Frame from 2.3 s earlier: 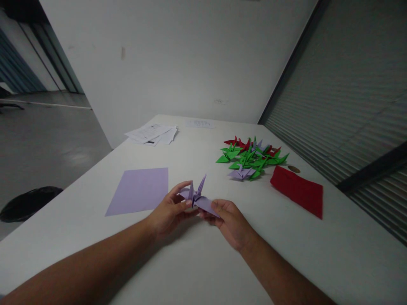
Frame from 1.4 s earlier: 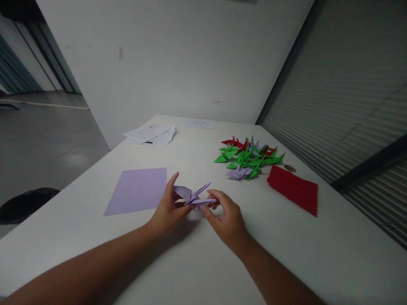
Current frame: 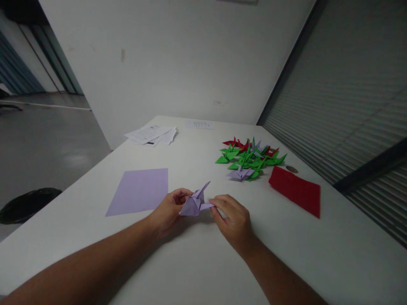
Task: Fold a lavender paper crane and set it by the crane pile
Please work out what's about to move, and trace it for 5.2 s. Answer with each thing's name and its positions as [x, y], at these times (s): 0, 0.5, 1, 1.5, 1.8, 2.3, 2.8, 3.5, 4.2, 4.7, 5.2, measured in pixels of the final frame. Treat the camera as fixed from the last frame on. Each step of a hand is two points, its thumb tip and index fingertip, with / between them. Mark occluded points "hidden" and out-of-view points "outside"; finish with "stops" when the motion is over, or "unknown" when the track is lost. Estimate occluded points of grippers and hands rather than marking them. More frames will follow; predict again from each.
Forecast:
lavender paper crane: [195, 203] [195, 204] [192, 208] [199, 201] [202, 203] [203, 217] [198, 219] [200, 219] [199, 227] [203, 232] [203, 236]
left hand: [198, 208]/[193, 197] [198, 209]/[193, 199] [178, 191]/[179, 189] [194, 215]/[204, 212] [196, 216]/[203, 213] [204, 217]/[196, 214] [202, 212]/[192, 209] [201, 220]/[196, 211] [202, 221]/[198, 213] [201, 220]/[197, 217] [202, 222]/[200, 223]
right hand: [215, 205]/[208, 203] [215, 206]/[207, 206] [211, 212]/[202, 214] [207, 218]/[201, 222] [208, 225]/[201, 228] [206, 225]/[201, 223] [204, 225]/[198, 218] [206, 221]/[200, 217] [209, 216]/[201, 219] [206, 219]/[202, 225] [204, 222]/[203, 226]

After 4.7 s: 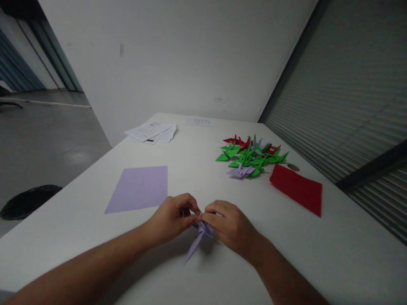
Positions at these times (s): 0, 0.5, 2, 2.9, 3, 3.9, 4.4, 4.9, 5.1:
lavender paper crane: [202, 230] [202, 235] [204, 245] [203, 241] [203, 240] [203, 236] [202, 233] [201, 231] [200, 230]
left hand: [201, 218]/[197, 215] [202, 220]/[200, 221] [205, 231]/[195, 217] [201, 227]/[193, 221] [199, 226]/[193, 222] [195, 223]/[193, 224] [195, 220]/[191, 219] [196, 219]/[190, 217] [196, 218]/[189, 215]
right hand: [206, 218]/[202, 223] [204, 220]/[203, 224] [205, 226]/[201, 232] [207, 230]/[204, 224] [205, 230]/[204, 227] [202, 221]/[207, 228] [203, 214]/[208, 225] [206, 211]/[211, 221] [212, 201]/[211, 213]

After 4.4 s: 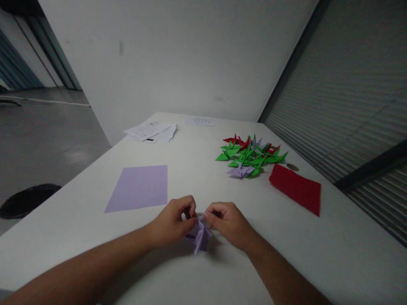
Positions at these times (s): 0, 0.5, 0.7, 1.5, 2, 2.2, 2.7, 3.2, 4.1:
lavender paper crane: [201, 232] [201, 231] [199, 229] [202, 232] [200, 232] [201, 231] [199, 232] [197, 218] [201, 214]
left hand: [194, 220]/[190, 218] [196, 219]/[190, 217] [195, 217]/[188, 214] [199, 221]/[193, 216] [198, 223]/[193, 217] [199, 223]/[192, 216] [196, 223]/[191, 217] [190, 213]/[191, 208] [188, 206]/[190, 206]
right hand: [202, 214]/[207, 224] [205, 210]/[210, 221] [212, 201]/[210, 212] [201, 220]/[205, 224] [201, 219]/[203, 225] [204, 217]/[205, 222] [205, 216]/[207, 220] [207, 212]/[206, 216] [216, 216]/[214, 218]

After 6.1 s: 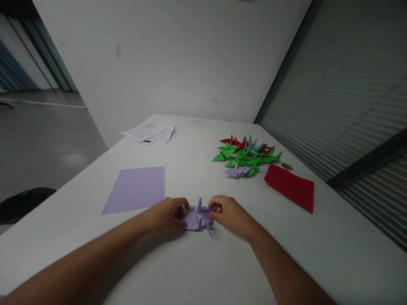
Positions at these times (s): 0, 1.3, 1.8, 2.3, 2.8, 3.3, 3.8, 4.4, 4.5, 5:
left hand: [184, 226]/[188, 213] [192, 230]/[196, 215] [192, 228]/[199, 201] [184, 223]/[192, 193] [190, 225]/[198, 196] [191, 225]/[197, 198] [192, 224]/[199, 198] [192, 225]/[199, 199] [191, 226]/[198, 198] [183, 209]/[191, 191]
right hand: [212, 215]/[209, 212] [207, 219]/[202, 218] [208, 219]/[203, 217] [211, 225]/[204, 204] [207, 224]/[200, 211] [200, 225]/[201, 211] [200, 222]/[200, 211] [201, 223]/[201, 211] [201, 223]/[201, 209] [205, 234]/[209, 222]

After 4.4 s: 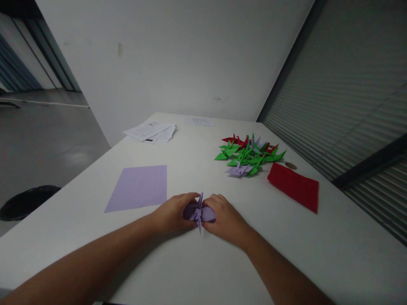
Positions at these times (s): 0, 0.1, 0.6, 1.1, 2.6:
lavender paper crane: [200, 213] [200, 212] [199, 211] [199, 212] [260, 190]
left hand: [194, 224]/[201, 198] [192, 225]/[200, 197] [185, 208]/[192, 190] [181, 199]/[187, 199] [177, 198]/[181, 199]
right hand: [202, 222]/[202, 210] [203, 222]/[203, 208] [207, 233]/[210, 221] [207, 212]/[202, 198] [268, 188]/[266, 192]

